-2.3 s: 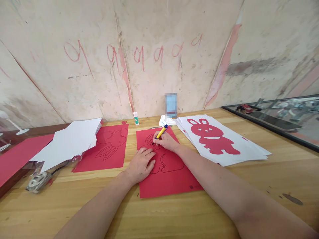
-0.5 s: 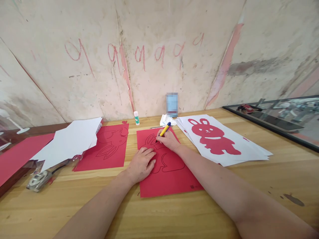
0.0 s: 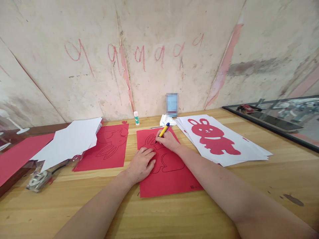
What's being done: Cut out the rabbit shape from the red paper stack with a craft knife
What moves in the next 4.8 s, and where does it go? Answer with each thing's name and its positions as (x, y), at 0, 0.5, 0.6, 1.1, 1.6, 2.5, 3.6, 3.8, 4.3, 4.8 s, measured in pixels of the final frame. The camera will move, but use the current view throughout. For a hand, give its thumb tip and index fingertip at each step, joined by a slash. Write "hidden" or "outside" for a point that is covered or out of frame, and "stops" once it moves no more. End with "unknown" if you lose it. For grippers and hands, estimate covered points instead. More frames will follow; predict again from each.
yellow and blue craft knife: (163, 131) (163, 131) (163, 131) (163, 131) (162, 132) (162, 133) (169, 128) (170, 127) (169, 128) (168, 129)
right hand: (157, 139)/(158, 139) (157, 139)/(158, 139) (156, 139)/(158, 139) (156, 140)/(157, 139) (155, 140)/(157, 140) (154, 140)/(157, 140) (160, 133)/(161, 134) (162, 133)/(163, 134) (162, 135)/(163, 136) (161, 136)/(163, 136)

